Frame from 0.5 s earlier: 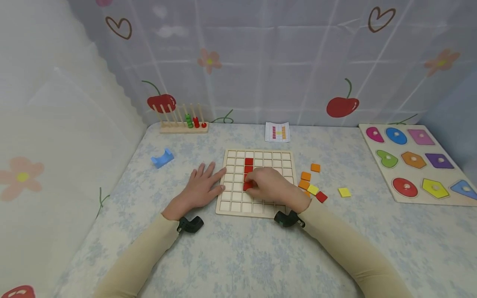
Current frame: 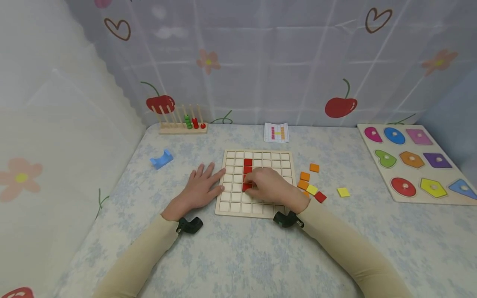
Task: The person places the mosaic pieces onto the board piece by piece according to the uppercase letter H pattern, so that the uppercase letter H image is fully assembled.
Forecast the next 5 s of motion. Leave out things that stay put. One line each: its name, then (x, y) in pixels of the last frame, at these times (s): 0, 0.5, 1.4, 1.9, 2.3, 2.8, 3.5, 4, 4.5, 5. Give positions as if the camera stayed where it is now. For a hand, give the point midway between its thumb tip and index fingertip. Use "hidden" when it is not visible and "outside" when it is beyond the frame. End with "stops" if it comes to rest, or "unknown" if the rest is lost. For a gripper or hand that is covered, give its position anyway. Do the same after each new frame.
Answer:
right hand: (248, 189) (249, 188) (285, 184) (311, 188) (320, 191) (323, 192) (323, 195) stops

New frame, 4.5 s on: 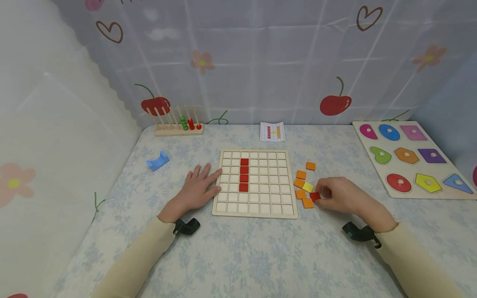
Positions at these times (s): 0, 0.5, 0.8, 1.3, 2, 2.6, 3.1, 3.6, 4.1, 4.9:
red square mosaic tile: (315, 196) (319, 193) (319, 193) (319, 192) (318, 191) (306, 190) (277, 189) (254, 191) (245, 194) (243, 195)
right hand: (318, 200) (318, 196) (318, 195) (319, 195) (319, 193) (307, 193) (279, 192) (255, 194) (248, 196) (246, 199)

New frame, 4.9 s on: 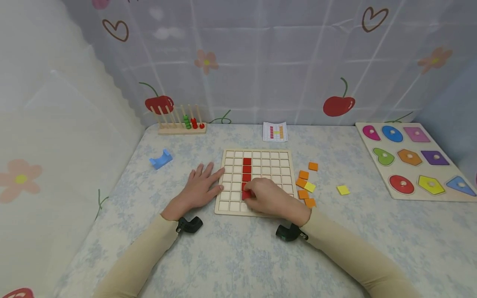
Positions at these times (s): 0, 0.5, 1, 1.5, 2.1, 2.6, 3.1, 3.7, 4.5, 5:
right hand: (248, 199) (247, 198) (247, 198) (246, 199) (247, 198) (254, 190) (288, 184) (309, 186) stops

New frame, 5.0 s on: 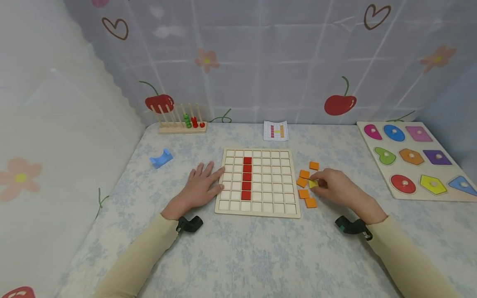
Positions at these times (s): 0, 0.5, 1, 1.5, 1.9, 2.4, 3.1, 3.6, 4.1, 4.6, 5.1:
yellow square mosaic tile: (313, 184) (314, 184) (314, 184) (306, 184) (282, 180) (264, 175) (257, 176) stops
right hand: (313, 187) (314, 187) (314, 188) (306, 187) (282, 183) (264, 177) (257, 177) stops

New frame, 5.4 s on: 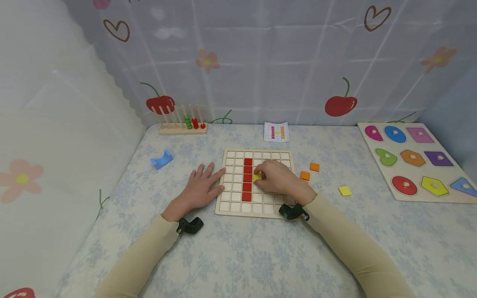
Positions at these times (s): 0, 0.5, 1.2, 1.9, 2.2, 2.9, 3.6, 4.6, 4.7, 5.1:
right hand: (256, 179) (256, 179) (268, 176) (326, 183) (335, 187) (341, 188) stops

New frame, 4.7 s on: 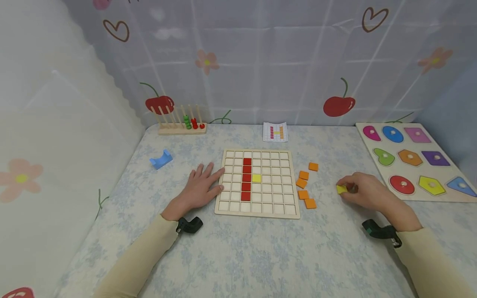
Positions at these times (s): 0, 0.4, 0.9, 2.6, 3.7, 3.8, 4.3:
yellow square mosaic tile: (341, 190) (341, 188) (341, 187) (269, 174) (267, 177) stops
right hand: (341, 192) (340, 191) (340, 190) (269, 177) stops

